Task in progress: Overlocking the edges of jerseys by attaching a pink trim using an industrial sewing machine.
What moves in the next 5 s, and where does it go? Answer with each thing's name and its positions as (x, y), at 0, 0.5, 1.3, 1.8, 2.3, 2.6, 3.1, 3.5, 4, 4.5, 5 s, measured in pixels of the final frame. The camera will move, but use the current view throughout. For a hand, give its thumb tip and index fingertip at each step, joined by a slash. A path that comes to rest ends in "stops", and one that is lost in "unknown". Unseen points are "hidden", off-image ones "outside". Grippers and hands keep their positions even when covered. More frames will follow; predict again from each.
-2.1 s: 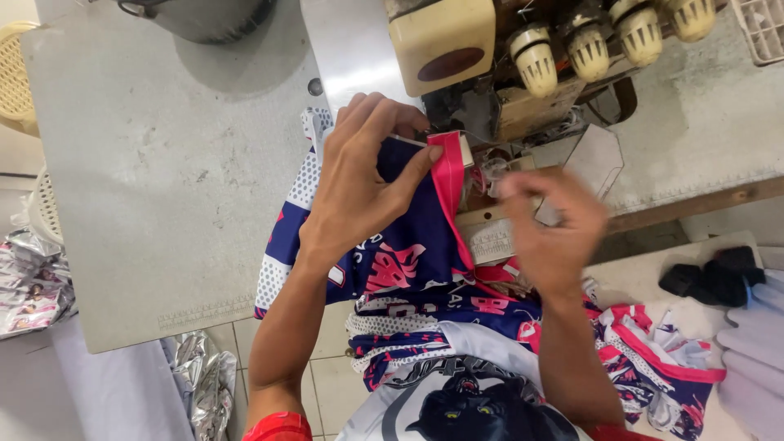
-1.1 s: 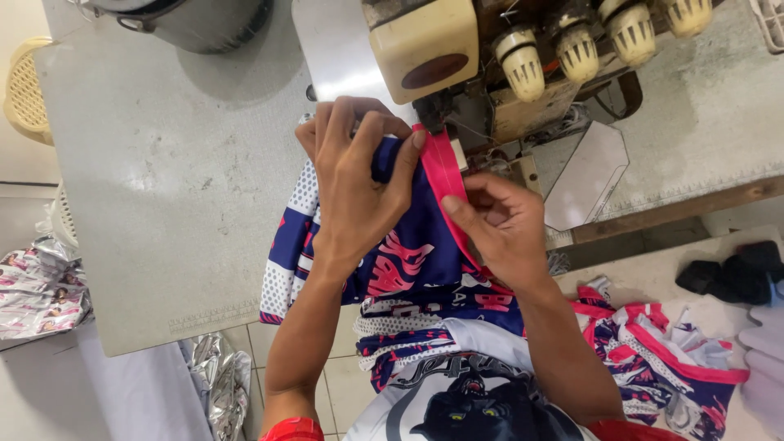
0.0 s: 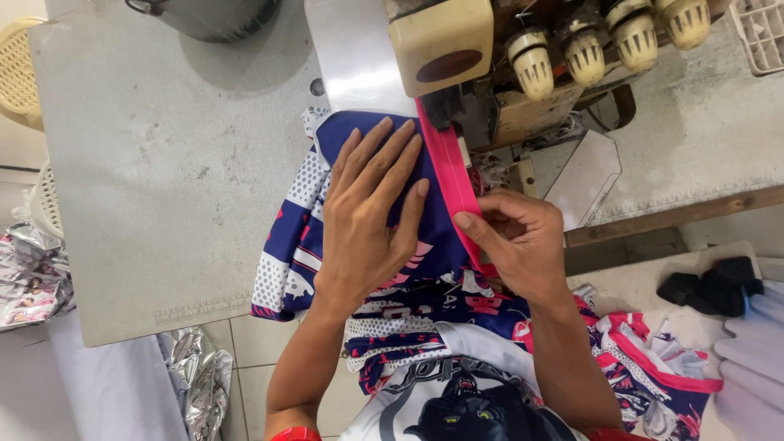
navy patterned jersey with pink trim: (374, 214) (384, 207) (377, 194) (355, 214) (374, 191) (375, 184) (372, 176) (366, 181) (324, 189) (328, 187) (324, 159)
left hand: (423, 180)/(422, 140) (403, 136)/(411, 91) (363, 119)/(343, 79) (265, 161)/(251, 154) (420, 178)/(413, 140) (404, 136)/(402, 96) (389, 90)/(388, 41) (338, 71)/(324, 36) (212, 165)/(198, 138) (429, 186)/(417, 145) (413, 132)/(406, 85)
right hand: (455, 217)/(456, 212) (452, 206)/(453, 200) (448, 195)/(451, 190) (463, 218)/(463, 214) (468, 227)/(466, 215) (461, 220)/(460, 210) (456, 203)/(456, 200) (453, 209)/(456, 212) (454, 238)/(454, 234) (461, 242)/(460, 235) (456, 227)/(455, 217)

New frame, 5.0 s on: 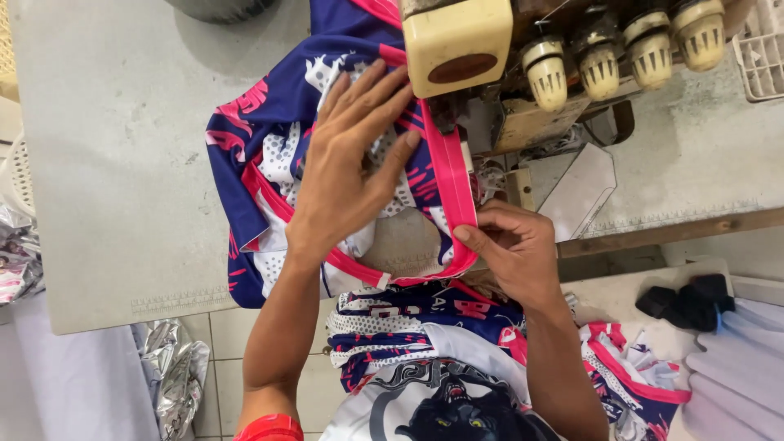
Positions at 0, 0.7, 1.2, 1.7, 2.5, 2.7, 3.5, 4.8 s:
navy patterned jersey with pink trim: (325, 153) (327, 150) (311, 157) (312, 147) (309, 139) (302, 141) (275, 196) (309, 217)
left hand: (420, 132)/(415, 83) (399, 52)/(397, 6) (418, 167)/(418, 128) (411, 137)/(416, 101) (385, 43)/(389, 8) (369, 11)/outside unknown
right hand: (455, 231)/(454, 222) (446, 210)/(447, 200) (456, 267)/(450, 258) (459, 260)/(461, 247) (453, 210)/(459, 201) (448, 187)/(452, 184) (490, 242)/(470, 260) (459, 250)/(450, 248)

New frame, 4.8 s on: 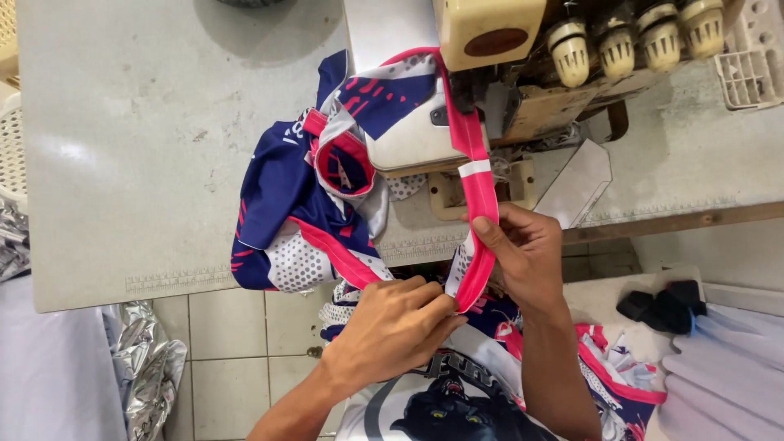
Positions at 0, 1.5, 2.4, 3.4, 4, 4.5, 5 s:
navy patterned jersey with pink trim: (331, 184) (365, 174) (360, 185) (337, 185) (334, 188) (342, 178) (340, 174)
left hand: (465, 314)/(438, 317) (432, 269)/(417, 268) (492, 298)/(487, 315) (471, 251)/(467, 234) (451, 222)/(430, 187) (436, 194)/(414, 168) (425, 180)/(409, 161)
right hand: (475, 219)/(465, 221) (471, 175)/(459, 165) (488, 177)/(482, 199) (471, 257)/(467, 266) (483, 286)/(487, 266) (476, 260)/(480, 241) (470, 210)/(473, 200)

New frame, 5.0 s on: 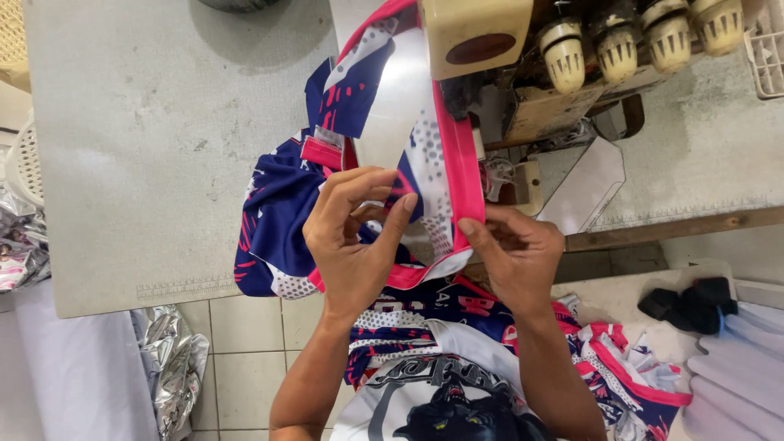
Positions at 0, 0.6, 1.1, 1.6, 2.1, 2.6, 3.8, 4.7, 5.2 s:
navy patterned jersey with pink trim: (325, 190) (340, 193) (339, 192) (350, 202) (350, 190) (362, 183) (362, 204) (376, 177) (363, 164)
left hand: (411, 196)/(392, 177) (428, 247)/(428, 236) (381, 257)/(379, 251) (451, 287)/(452, 297) (459, 220)/(441, 159) (440, 137)/(429, 79) (448, 206)/(427, 169) (411, 83)/(415, 42) (404, 112)/(411, 86)
right hand: (463, 222)/(467, 210) (460, 159)/(464, 179) (391, 216)/(394, 165) (454, 228)/(456, 233) (461, 224)/(463, 214) (465, 193)/(466, 185) (472, 264)/(474, 264) (464, 211)/(468, 216) (459, 201)/(463, 199)

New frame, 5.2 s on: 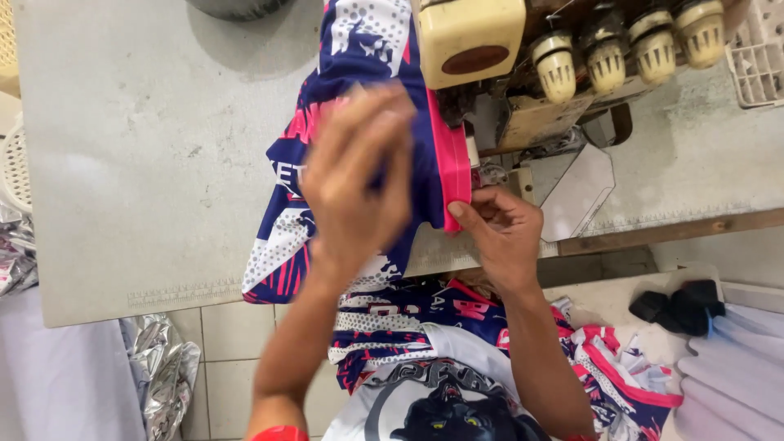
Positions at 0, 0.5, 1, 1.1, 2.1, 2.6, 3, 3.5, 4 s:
navy patterned jersey with pink trim: (355, 172) (355, 178) (344, 160) (345, 161) (337, 202) (336, 248) (376, 241) (313, 317) (308, 375)
left hand: (395, 121)/(402, 97) (434, 172)/(425, 115) (416, 108)/(414, 51) (411, 95)/(410, 38) (337, 174)/(342, 179) (432, 303)/(442, 293) (405, 308)/(324, 240) (257, 388)/(241, 351) outside/(87, 403)
right hand: (451, 208)/(454, 206) (455, 218)/(458, 209) (453, 168)/(455, 189) (453, 156)/(461, 195) (442, 193)/(443, 233) (430, 203)/(413, 213) (496, 145)/(484, 156) (380, 344)/(360, 260) (543, 365)/(540, 318)

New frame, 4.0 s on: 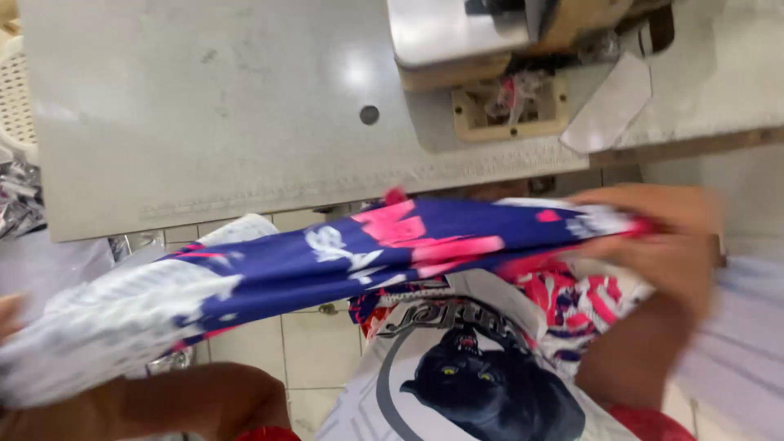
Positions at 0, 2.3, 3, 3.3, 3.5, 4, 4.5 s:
navy patterned jersey with pink trim: (343, 257) outside hidden hidden hidden hidden hidden
navy patterned jersey with pink trim: (380, 300) (380, 300) (538, 252) (495, 241) (448, 239) (373, 112) (367, 114)
left hand: (128, 335)/(113, 280) (631, 334)/(657, 329) (649, 219)/(650, 225) (561, 286)/(559, 299) (452, 363)/(432, 318) (341, 35)/(310, 38) (394, 37)/(428, 41)

